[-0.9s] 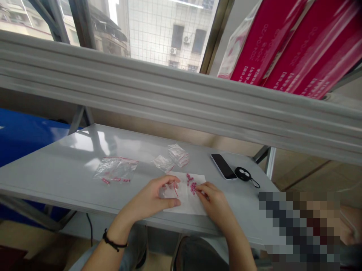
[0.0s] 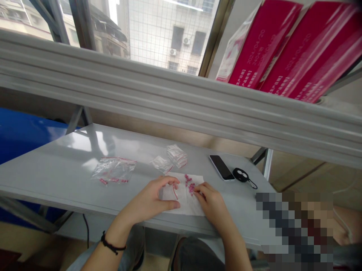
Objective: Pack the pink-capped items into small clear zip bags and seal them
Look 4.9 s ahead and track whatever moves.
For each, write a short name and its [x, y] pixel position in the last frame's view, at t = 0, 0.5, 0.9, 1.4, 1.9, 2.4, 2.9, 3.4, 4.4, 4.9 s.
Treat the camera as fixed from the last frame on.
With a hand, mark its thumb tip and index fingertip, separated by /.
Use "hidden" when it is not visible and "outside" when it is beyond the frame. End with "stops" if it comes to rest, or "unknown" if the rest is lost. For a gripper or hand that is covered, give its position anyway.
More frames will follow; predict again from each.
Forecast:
small clear zip bag: [170, 193] [174, 196] [171, 192] [172, 190] [176, 196] [170, 188] [171, 188] [171, 188] [176, 194] [178, 191]
left hand: [177, 204]/[180, 183] [182, 211]/[185, 186] [181, 204]/[182, 184] [180, 199]/[180, 182] [186, 209]/[189, 186] [180, 195]/[179, 180] [180, 196]/[180, 181] [181, 196]/[181, 181] [186, 205]/[190, 186] [184, 197]/[183, 173]
right hand: [198, 192]/[193, 195] [188, 194]/[184, 195] [199, 189]/[193, 188] [199, 201]/[193, 202] [187, 193]/[180, 192] [194, 193]/[190, 192] [193, 194]/[189, 196] [193, 193]/[189, 197] [191, 191]/[184, 188] [190, 192]/[187, 200]

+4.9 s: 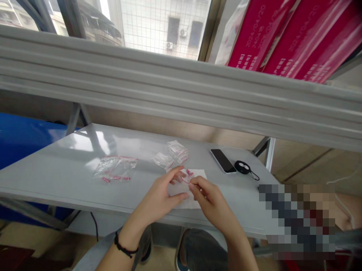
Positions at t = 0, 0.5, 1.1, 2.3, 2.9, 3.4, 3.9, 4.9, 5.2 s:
small clear zip bag: [179, 186] [181, 195] [181, 196] [178, 197] [128, 191] [119, 171] stops
small clear zip bag: [164, 160] [164, 160] [164, 160] [164, 160] [164, 160] [164, 160] [168, 166] [182, 184] [180, 192]
few small pink-capped items: hidden [177, 209] [177, 206] [172, 209] [121, 205] hidden hidden [114, 180] [114, 180]
left hand: [186, 191]/[184, 168] [181, 182]/[182, 191] [184, 186]/[184, 191] [178, 184]/[172, 194] [136, 171]/[135, 178] [146, 159]/[154, 150] unknown
right hand: [191, 186]/[189, 194] [191, 186]/[191, 181] [186, 187]/[184, 194] [191, 188]/[196, 199] [198, 186]/[198, 195] [211, 184]/[208, 191] [217, 184]/[214, 191] [193, 195]/[182, 187] [194, 207]/[176, 197]

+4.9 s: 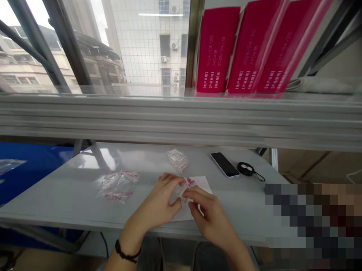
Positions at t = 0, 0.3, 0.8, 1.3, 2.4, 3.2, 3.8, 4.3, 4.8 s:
small clear zip bag: [178, 194] [176, 203] [177, 206] [173, 198] [173, 197] [175, 199] [176, 199] [179, 202] [176, 195]
left hand: [176, 201]/[190, 185] [175, 210]/[191, 192] [188, 228]/[190, 199] [183, 215]/[184, 188] [185, 209]/[184, 188] [187, 210]/[186, 190] [186, 210]/[186, 190] [191, 213]/[191, 194] [187, 206]/[186, 189]
right hand: [192, 204]/[179, 197] [194, 217]/[174, 209] [190, 222]/[177, 216] [203, 194]/[197, 189] [201, 192]/[196, 192] [199, 191]/[196, 193] [200, 191]/[195, 194] [192, 197]/[188, 198] [200, 188]/[194, 187]

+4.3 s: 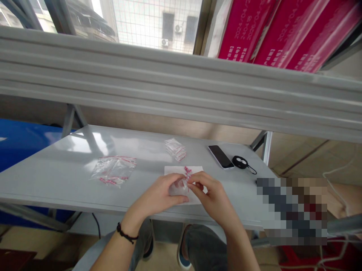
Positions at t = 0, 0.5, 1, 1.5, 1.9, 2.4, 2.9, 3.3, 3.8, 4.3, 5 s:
small clear zip bag: [179, 188] [176, 182] [173, 180] [173, 180] [173, 180] [173, 179] [178, 186] [174, 187] [175, 192] [178, 190] [180, 190]
few small pink-capped items: hidden hidden hidden [172, 179] [172, 179] [172, 179] [176, 185] [168, 199] [169, 205] [175, 201] [181, 202]
left hand: [188, 199]/[190, 181] [185, 193]/[185, 176] [182, 189]/[182, 176] [182, 188]/[181, 177] [182, 188]/[181, 177] [182, 188]/[182, 177] [188, 195]/[190, 183] [178, 173]/[184, 175] [180, 178]/[184, 187] [181, 179]/[183, 181] [179, 178]/[179, 184]
right hand: [191, 184]/[187, 185] [199, 177]/[193, 175] [197, 181]/[188, 178] [200, 180]/[192, 179] [196, 181]/[189, 182] [198, 178]/[194, 179] [184, 184]/[178, 183] [192, 178]/[188, 170] [186, 186]/[186, 189] [188, 188]/[189, 189] [183, 183]/[183, 187]

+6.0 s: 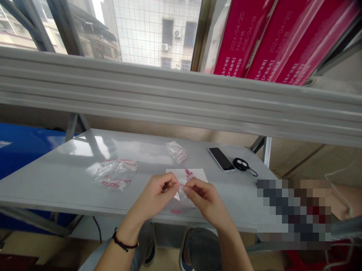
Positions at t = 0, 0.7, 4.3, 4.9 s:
small clear zip bag: [179, 199] [183, 197] [118, 170] [118, 170]
left hand: [180, 184]/[175, 194] [183, 186]/[175, 197] [197, 141]/[193, 138] [179, 193]/[193, 171]
right hand: [185, 188]/[186, 195] [191, 188]/[200, 198] [214, 181]/[207, 179] [202, 199]/[187, 189]

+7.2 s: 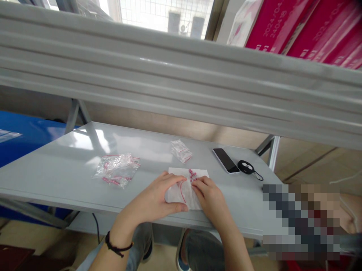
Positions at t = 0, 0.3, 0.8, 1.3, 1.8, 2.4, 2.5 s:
few small pink-capped items: hidden hidden [192, 185] [171, 193] [171, 191] [174, 194] [173, 194]
left hand: [186, 210]/[189, 181] [185, 208]/[188, 181] [188, 209]/[189, 180] [187, 204]/[188, 179] [185, 202]/[186, 175] [191, 207]/[192, 180] [190, 206]/[193, 182]
right hand: [196, 186]/[190, 186] [197, 185]/[192, 186] [195, 188]/[192, 189] [208, 179]/[202, 178] [200, 180]/[192, 179] [194, 191]/[189, 192] [189, 191]/[181, 193]

